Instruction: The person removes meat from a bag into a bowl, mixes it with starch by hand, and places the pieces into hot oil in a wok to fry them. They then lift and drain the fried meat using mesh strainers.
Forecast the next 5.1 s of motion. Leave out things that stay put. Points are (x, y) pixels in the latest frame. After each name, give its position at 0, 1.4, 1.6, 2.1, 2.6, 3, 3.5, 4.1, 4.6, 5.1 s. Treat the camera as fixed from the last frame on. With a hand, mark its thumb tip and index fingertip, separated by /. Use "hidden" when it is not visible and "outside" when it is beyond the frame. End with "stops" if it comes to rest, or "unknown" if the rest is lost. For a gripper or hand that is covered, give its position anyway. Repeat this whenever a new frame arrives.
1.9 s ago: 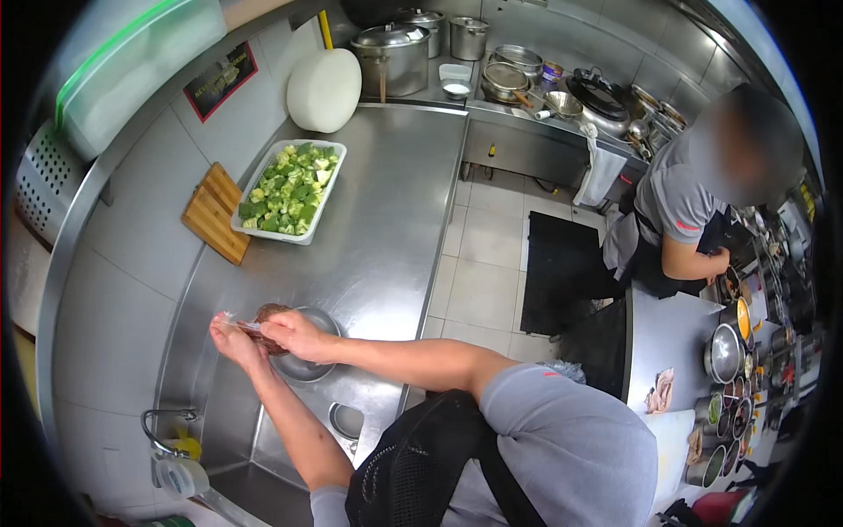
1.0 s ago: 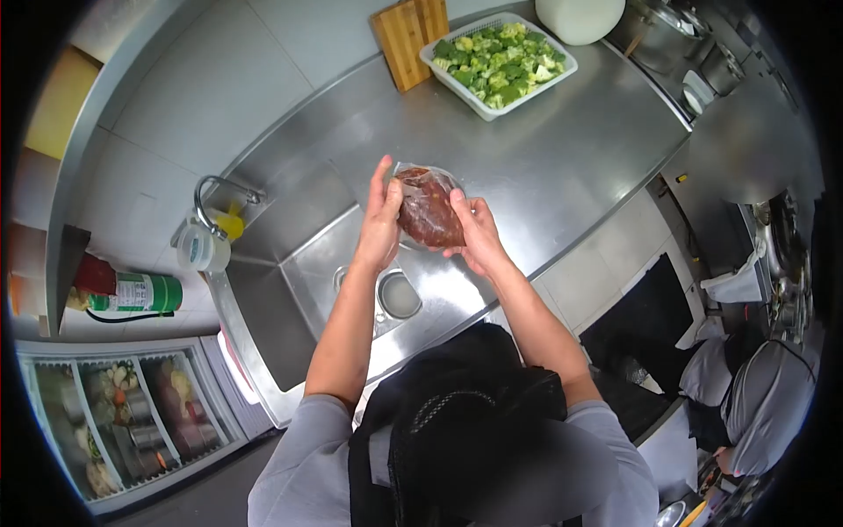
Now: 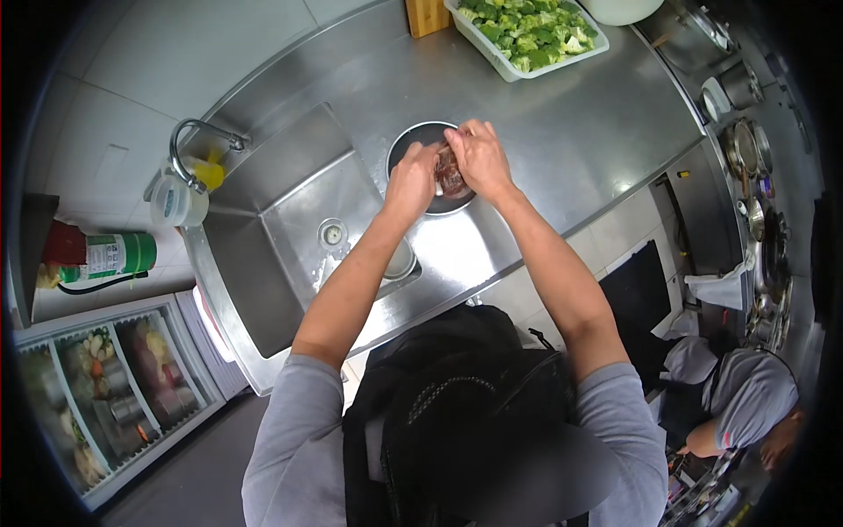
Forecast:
clear plastic bag: (448, 169) (432, 144) (421, 137) (531, 171) (527, 398) (504, 381) (504, 381) hidden hidden hidden
raw red meat: (449, 173) (453, 177) (453, 177) (450, 171) (460, 242) (475, 424) outside outside outside outside
steel mixing bowl: (432, 167) (432, 167) (432, 167) (442, 168) (450, 238) (472, 422) outside outside outside outside
left hand: (435, 163)/(439, 152) (413, 118)/(410, 111) (425, 110)/(425, 99) (426, 196)/(414, 190) (422, 288)/(439, 271) (430, 452)/(457, 424) outside outside outside outside
right hand: (445, 133)/(456, 144) (445, 116)/(463, 130) (444, 147)/(450, 133) (556, 192)/(566, 166) (541, 409)/(539, 413) (472, 505)/(487, 505) outside outside outside outside

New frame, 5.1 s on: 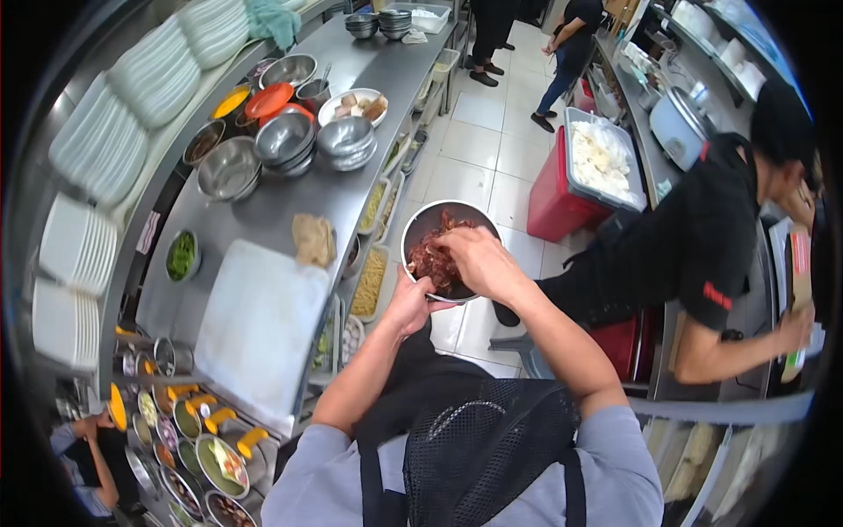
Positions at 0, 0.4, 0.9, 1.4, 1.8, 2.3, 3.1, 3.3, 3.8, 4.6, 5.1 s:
raw red meat: (439, 256) (469, 132) (458, 63) (434, 40) (432, 23) (426, 12) (430, 22) (440, 31) (448, 99) (445, 277) (437, 453)
steel mixing bowl: (450, 250) (486, 98) (469, 31) (436, 10) outside outside outside (447, 2) (462, 55) (452, 211) (453, 467)
left hand: (435, 285)/(434, 252) (470, 133)/(465, 120) (460, 55)/(449, 51) (434, 32)/(425, 32) (443, 12)/(428, 17) (435, 1)/(426, 3) (444, 8)/(431, 17) (453, 18)/(436, 26) (472, 77)/(464, 92) (460, 225)/(459, 263) (461, 434)/(467, 452)
right hand: (459, 261)/(440, 241) (486, 105)/(485, 106) (459, 49)/(461, 50) (437, 0)/(437, 1) (423, 30)/(421, 29) outside (446, 7)/(432, 7) (447, 13)/(446, 14) (453, 79)/(450, 84) (457, 243)/(455, 289) (429, 465)/(429, 476)

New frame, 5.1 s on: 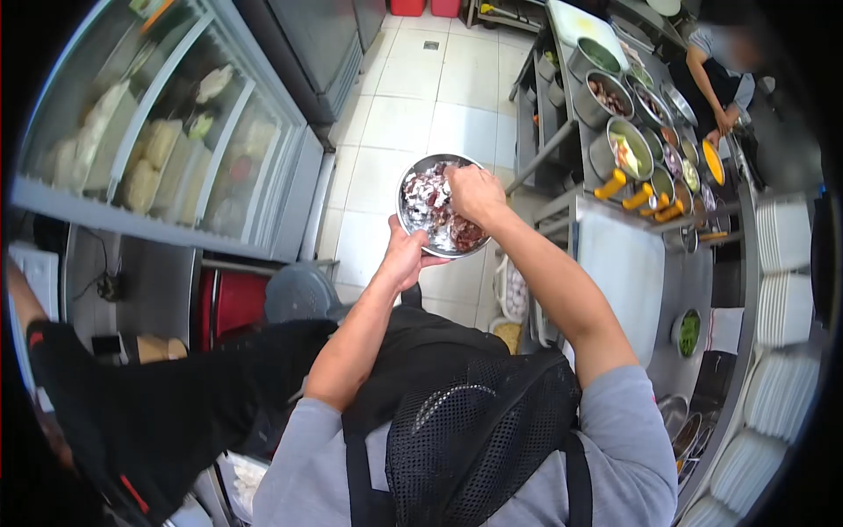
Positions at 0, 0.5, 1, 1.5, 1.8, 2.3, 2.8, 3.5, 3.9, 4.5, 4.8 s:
raw red meat: (443, 208) (464, 50) outside outside outside outside outside (645, 6) (670, 26) (719, 66) (738, 86)
steel mixing bowl: (447, 206) (466, 50) outside outside outside outside outside (647, 7) (672, 27) (721, 67) (739, 88)
left hand: (428, 238)/(415, 214) (442, 54)/(452, 47) outside outside outside outside outside outside/(644, 8) (666, 20)/(673, 28) (716, 61)/(719, 68) (734, 81)/(737, 87)
right hand: (456, 198)/(452, 183) (480, 60)/(450, 48) outside outside outside outside outside (648, 7)/(648, 7) (667, 25)/(673, 25) (719, 67)/(724, 70) (737, 87)/(738, 88)

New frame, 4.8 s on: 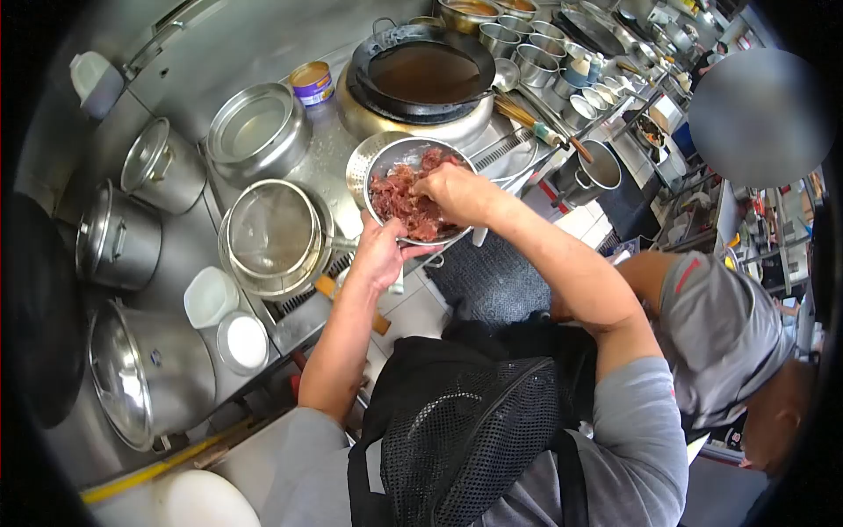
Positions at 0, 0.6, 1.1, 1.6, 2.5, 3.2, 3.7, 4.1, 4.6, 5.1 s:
raw red meat: (410, 198) (431, 116) (431, 115) (476, 120) (528, 172) (512, 164) (507, 177) (519, 177) (512, 171) (502, 158)
steel mixing bowl: (420, 191) (432, 113) (438, 106) (481, 114) (530, 163) (507, 158) (504, 167) (514, 170) (511, 164) (501, 152)
left hand: (406, 226)/(398, 198) (433, 137)/(407, 124) (454, 125)/(421, 122) (502, 132)/(472, 135) (547, 187)/(518, 187) (529, 180)/(494, 182) (520, 192)/(484, 191) (508, 190)/(486, 174) (509, 183)/(487, 177) (510, 173)/(486, 173)
right hand: (438, 209)/(422, 195) (459, 111)/(428, 99) (441, 108)/(420, 100) (468, 119)/(456, 112) (530, 166)/(510, 164) (535, 154)/(506, 161) (514, 173)/(507, 178) (531, 167)/(509, 184) (501, 159)/(490, 159) (498, 141)/(489, 134)

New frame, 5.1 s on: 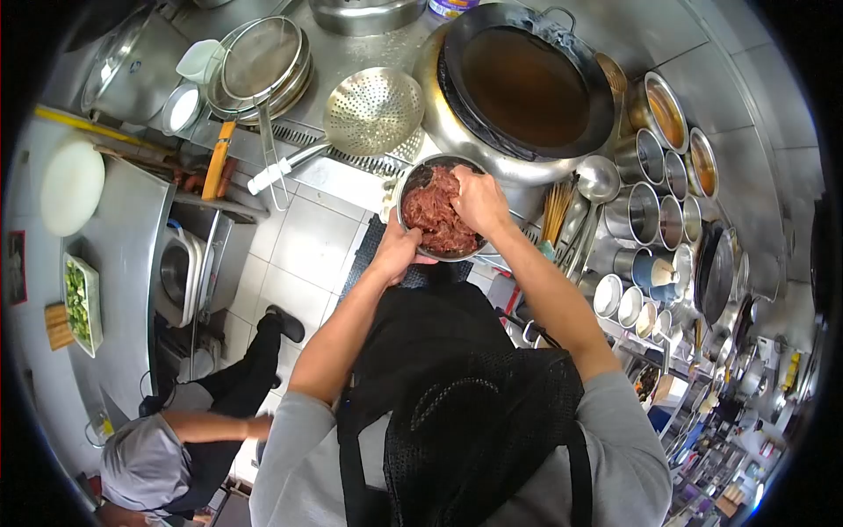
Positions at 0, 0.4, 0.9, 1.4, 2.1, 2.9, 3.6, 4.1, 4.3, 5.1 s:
raw red meat: (437, 213) (441, 203) (438, 218) (440, 219) (435, 211) (437, 210) (443, 212) (442, 214) (444, 206) (437, 243)
steel mixing bowl: (448, 208) (453, 208) (453, 219) (450, 217) (446, 212) (450, 214) (455, 215) (453, 216) (456, 215) (450, 235)
right hand: (457, 197)/(458, 181) (438, 219)/(439, 194) (442, 246)/(428, 194) (463, 205)/(458, 196) (457, 225)/(443, 186) (450, 195)/(448, 182) (465, 214)/(466, 195) (445, 235)/(442, 202) (434, 223)/(446, 213) (442, 226)/(432, 210)

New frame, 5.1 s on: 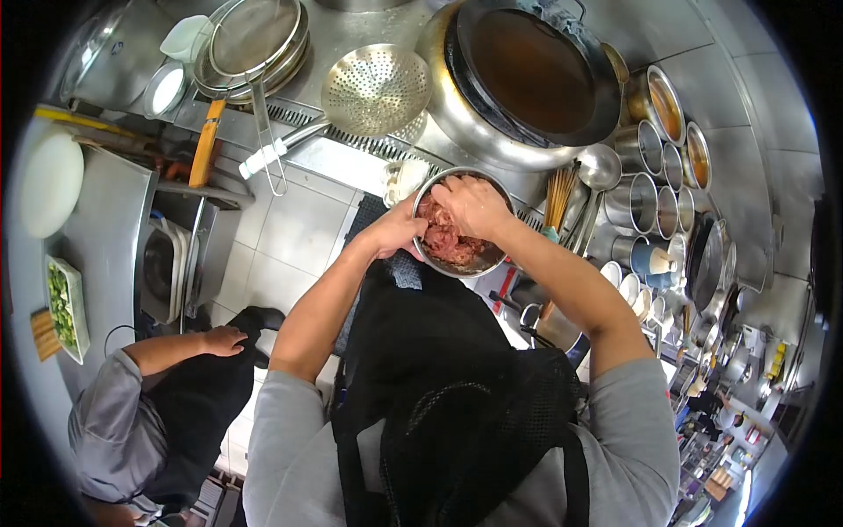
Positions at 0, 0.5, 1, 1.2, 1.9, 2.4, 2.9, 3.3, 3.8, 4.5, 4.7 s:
raw red meat: (449, 229) (453, 207) (460, 197) (465, 195) (456, 202) (460, 205) (458, 206) (462, 201) (459, 194) (452, 195) (450, 195)
steel mixing bowl: (462, 221) (466, 207) (467, 201) (467, 198) (467, 197) (465, 199) (463, 195) (471, 194) (471, 199) (469, 198) (464, 199)
left hand: (426, 229)/(437, 191) (436, 225)/(434, 188) (436, 221)/(435, 188) (435, 218)/(432, 183) (436, 215)/(437, 179) (431, 220)/(436, 185) (437, 210)/(435, 184) (442, 207)/(433, 176) (445, 215)/(442, 181) (436, 216)/(436, 180) (434, 217)/(432, 184)
right hand: (454, 212)/(443, 195) (468, 202)/(470, 174) (448, 226)/(442, 221) (445, 212)/(443, 207) (449, 199)/(444, 166) (442, 207)/(435, 192) (468, 224)/(463, 186) (467, 188)/(451, 183) (451, 209)/(471, 172) (458, 199)/(452, 176) (469, 193)/(467, 186)

